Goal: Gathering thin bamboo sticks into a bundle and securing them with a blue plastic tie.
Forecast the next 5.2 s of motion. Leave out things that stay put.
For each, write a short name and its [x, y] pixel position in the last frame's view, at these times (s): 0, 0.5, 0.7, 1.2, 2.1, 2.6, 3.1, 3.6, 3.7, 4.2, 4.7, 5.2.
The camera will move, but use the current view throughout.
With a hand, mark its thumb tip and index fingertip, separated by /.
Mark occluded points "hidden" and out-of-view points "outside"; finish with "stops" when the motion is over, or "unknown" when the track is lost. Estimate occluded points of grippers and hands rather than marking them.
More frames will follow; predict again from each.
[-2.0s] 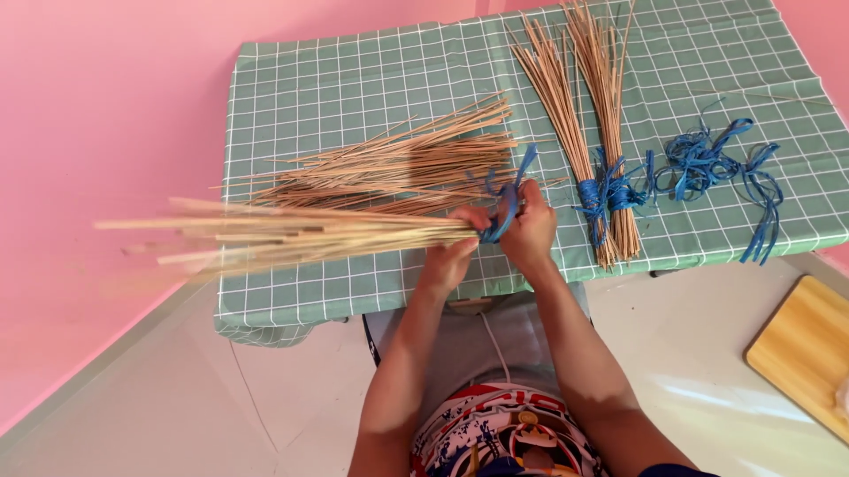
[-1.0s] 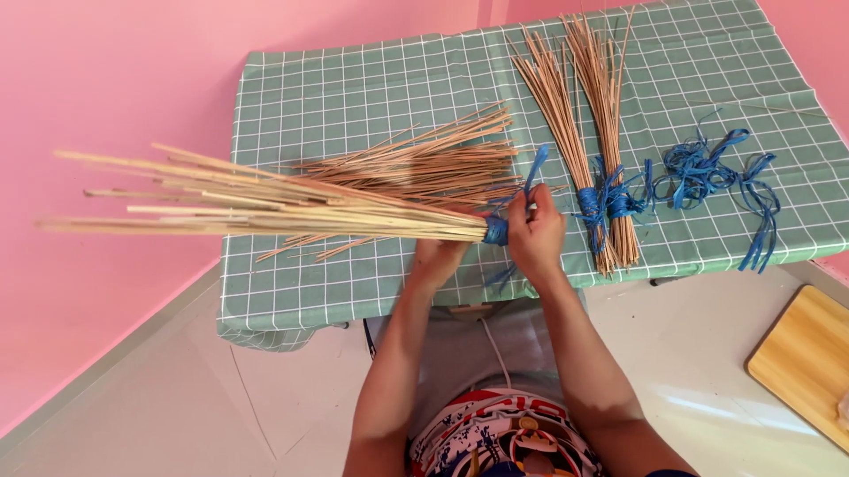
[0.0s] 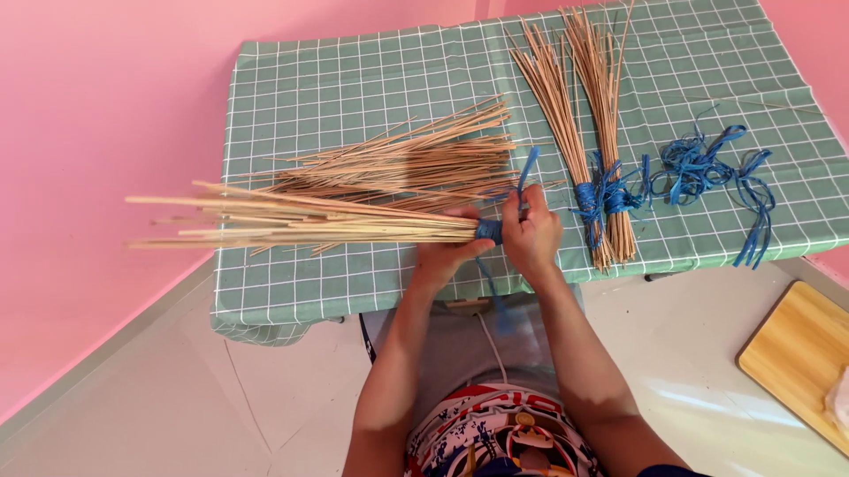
tied bundle of bamboo sticks: [352, 224] [349, 220] [349, 208] [351, 231] [369, 221] [375, 213] [356, 236] [355, 252] [355, 246] [358, 212] [352, 212] [364, 202]
blue plastic tie: [490, 231] [493, 230] [495, 226] [496, 232] [497, 228] [501, 224] [498, 230] [488, 237] [491, 236] [503, 227] stops
left hand: [491, 246]/[475, 217] [482, 232]/[467, 228] [481, 242]/[473, 215] [496, 234]/[491, 229] [495, 255]/[490, 244] [495, 247]/[500, 242] [460, 220]/[478, 235] [474, 204]/[489, 212] [465, 198]/[481, 215] [455, 227]/[455, 242] [501, 261]/[496, 251] [487, 250]/[485, 246]
right hand: [514, 194]/[521, 207] [519, 194]/[524, 208] [523, 192]/[528, 206] [514, 195]/[524, 210] [524, 191]/[531, 207] [532, 189]/[538, 206] [522, 192]/[528, 210] [509, 198]/[519, 214] [512, 197]/[522, 212] [529, 191]/[535, 211] [535, 190]/[540, 210] [539, 184]/[546, 205]

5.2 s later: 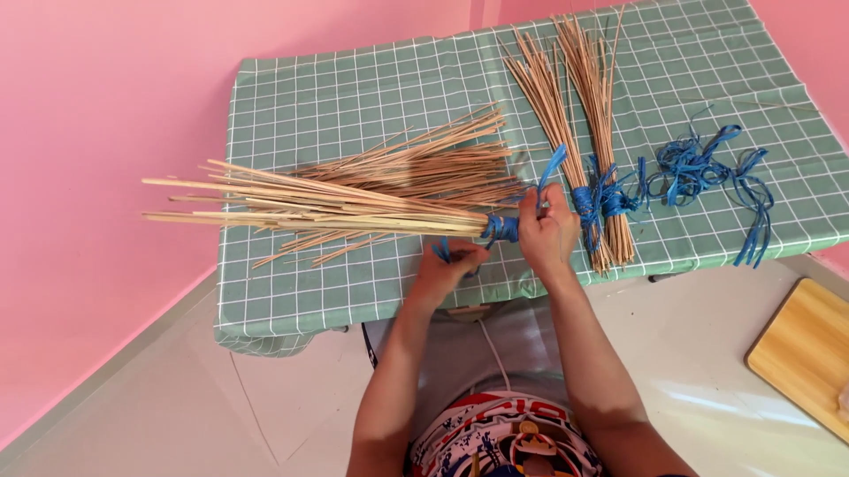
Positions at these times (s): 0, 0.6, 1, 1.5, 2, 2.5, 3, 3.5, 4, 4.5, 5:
tied bundle of bamboo sticks: [361, 212] [355, 223] [358, 214] [340, 227] [371, 241] [378, 265] [365, 255] [367, 277] [365, 295] [373, 285] [365, 284]
blue plastic tie: [503, 228] [501, 231] [504, 230] [479, 238] [484, 230] [478, 230] [482, 232] [478, 236] [472, 242] [484, 245] [481, 242]
left hand: [485, 256]/[483, 252] [487, 248]/[480, 226] [500, 243]/[492, 232] [459, 221]/[453, 199] [453, 214]/[460, 204] [458, 223]/[467, 214] [473, 227]/[472, 221] [470, 217]/[468, 221] [469, 217]/[469, 224] [473, 219]/[470, 225] [467, 214]/[466, 223]
right hand: [534, 189]/[542, 210] [532, 193]/[539, 211] [532, 195]/[538, 213] [504, 205]/[510, 222] [496, 202]/[505, 200] [472, 215]/[467, 215] [476, 219]/[485, 208] [467, 222]/[471, 207] [470, 234]/[468, 225] [479, 232]/[481, 220] [476, 226]/[473, 220]

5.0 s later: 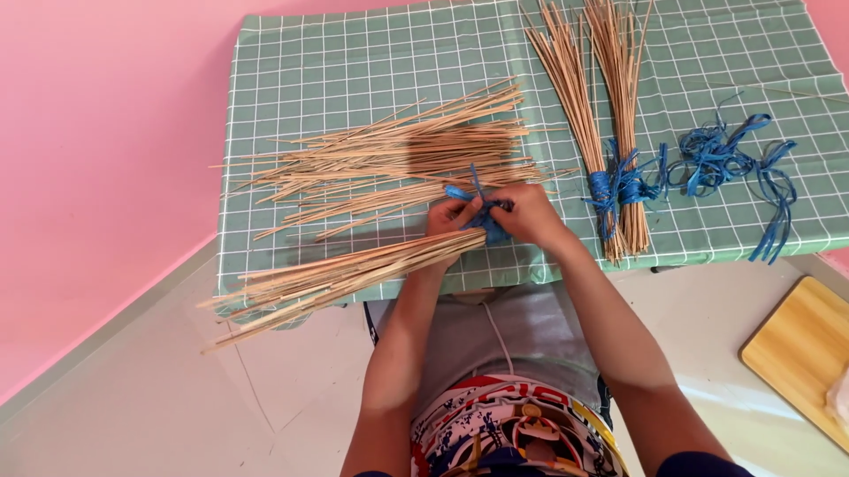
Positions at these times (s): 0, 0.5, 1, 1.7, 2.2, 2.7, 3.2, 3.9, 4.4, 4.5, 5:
tied bundle of bamboo sticks: [371, 265] [370, 260] [376, 270] [363, 252] [362, 250] [363, 265] stops
right hand: [489, 211]/[486, 205] [489, 217]/[484, 204] [494, 213]/[491, 201] [490, 202]/[480, 189] [486, 205]/[485, 192] [488, 214]/[489, 200] [494, 223]/[493, 205] [491, 204]/[483, 193] [492, 205]/[489, 196] [494, 203]/[492, 196] [491, 205]/[499, 192]

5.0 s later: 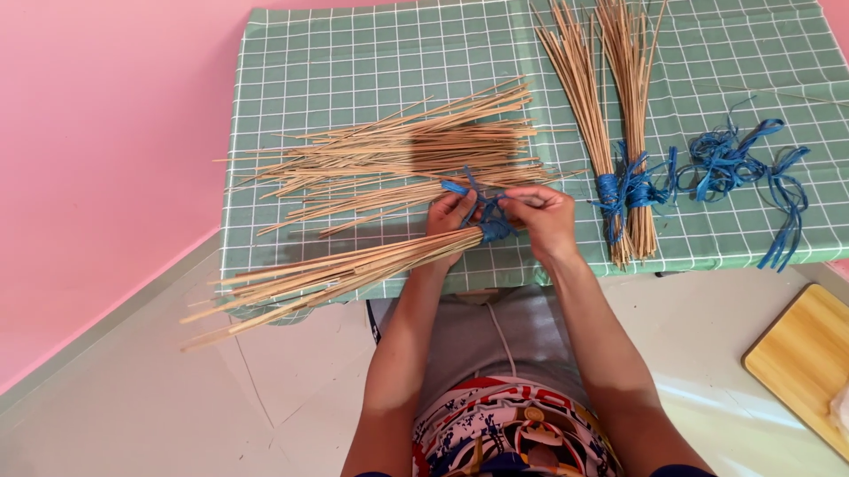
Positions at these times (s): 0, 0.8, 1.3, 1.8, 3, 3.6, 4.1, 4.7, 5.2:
tied bundle of bamboo sticks: [369, 262] [372, 246] [367, 224] [368, 220] [580, 106] [577, 119] [574, 129] stops
blue plastic tie: [494, 227] [493, 219] [491, 224] [493, 231] [596, 186] [586, 178] [590, 189] stops
left hand: [475, 191]/[476, 201] [463, 188]/[465, 193] [466, 186]/[465, 193] [471, 191]/[468, 200] [479, 196]/[486, 187] [479, 195]/[488, 189] [478, 195]/[489, 191] [442, 182]/[475, 178] [439, 184]/[465, 190]
right hand: [498, 205]/[505, 192] [519, 208]/[528, 201] [524, 224]/[544, 212] [527, 228]/[544, 217] [581, 214]/[588, 176] [566, 196]/[581, 163] [512, 167]/[509, 163] [499, 184]/[509, 197] [506, 166]/[504, 165]

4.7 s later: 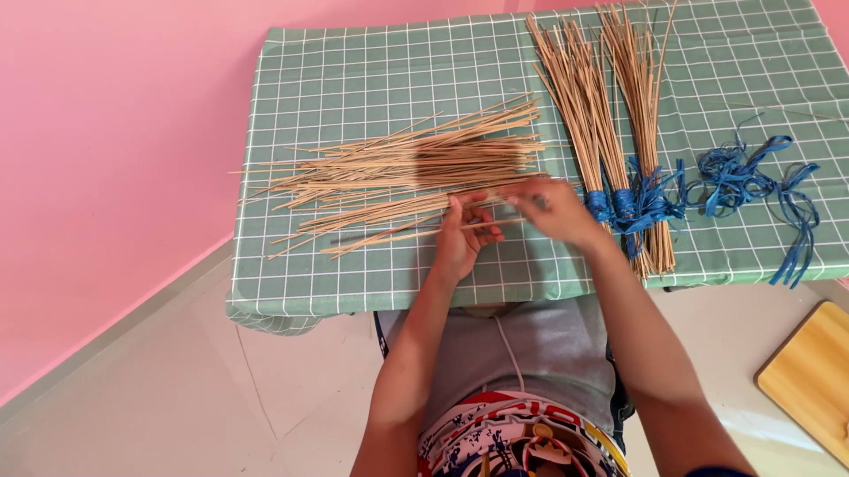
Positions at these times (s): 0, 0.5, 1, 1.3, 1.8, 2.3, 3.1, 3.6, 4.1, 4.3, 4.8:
left hand: [452, 197]/[484, 193] [448, 199]/[474, 205] [448, 199]/[470, 196] [446, 199]/[475, 210] [443, 197]/[470, 219] [460, 200]/[483, 224] [466, 201]/[493, 210] [464, 201]/[486, 204] [454, 199]/[477, 217] [458, 199]/[476, 224] [458, 199]/[474, 230]
right hand: [508, 200]/[518, 213] [514, 181]/[512, 181] [519, 204]/[510, 201] [526, 195]/[557, 159] [533, 217]/[540, 199] [547, 203]/[549, 192] [526, 164]/[523, 166] [528, 201]/[557, 169] [541, 214]/[559, 189] [536, 217]/[539, 207] [525, 223]/[530, 218]

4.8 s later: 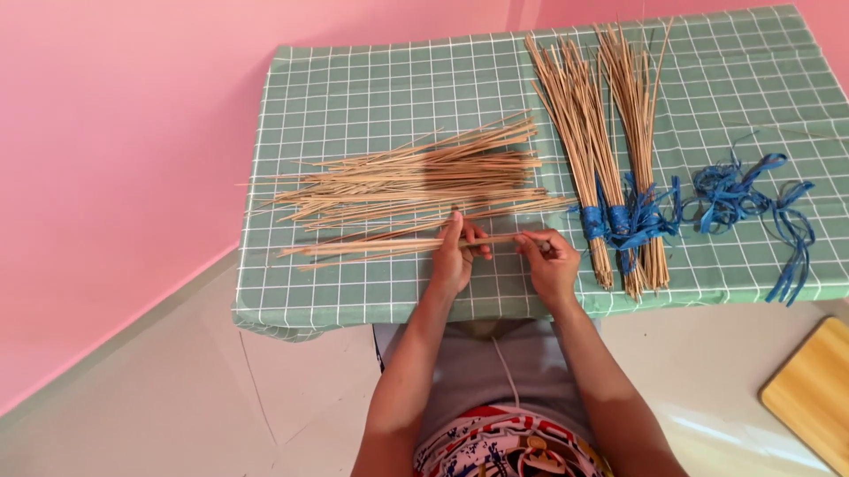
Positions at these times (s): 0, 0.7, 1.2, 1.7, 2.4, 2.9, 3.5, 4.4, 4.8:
left hand: [455, 213]/[471, 243] [457, 213]/[469, 244] [449, 212]/[471, 240] [449, 214]/[483, 219] [456, 213]/[482, 230] [459, 217]/[477, 242] [458, 214]/[480, 234] [450, 213]/[474, 224] [465, 215]/[484, 228]
right hand: [519, 237]/[524, 232] [519, 237]/[524, 234] [512, 198]/[509, 186] [520, 185]/[524, 186] [526, 231]/[531, 207] [560, 202]/[532, 197] [529, 191]/[523, 192] [547, 228]/[595, 199] [545, 232]/[555, 208]

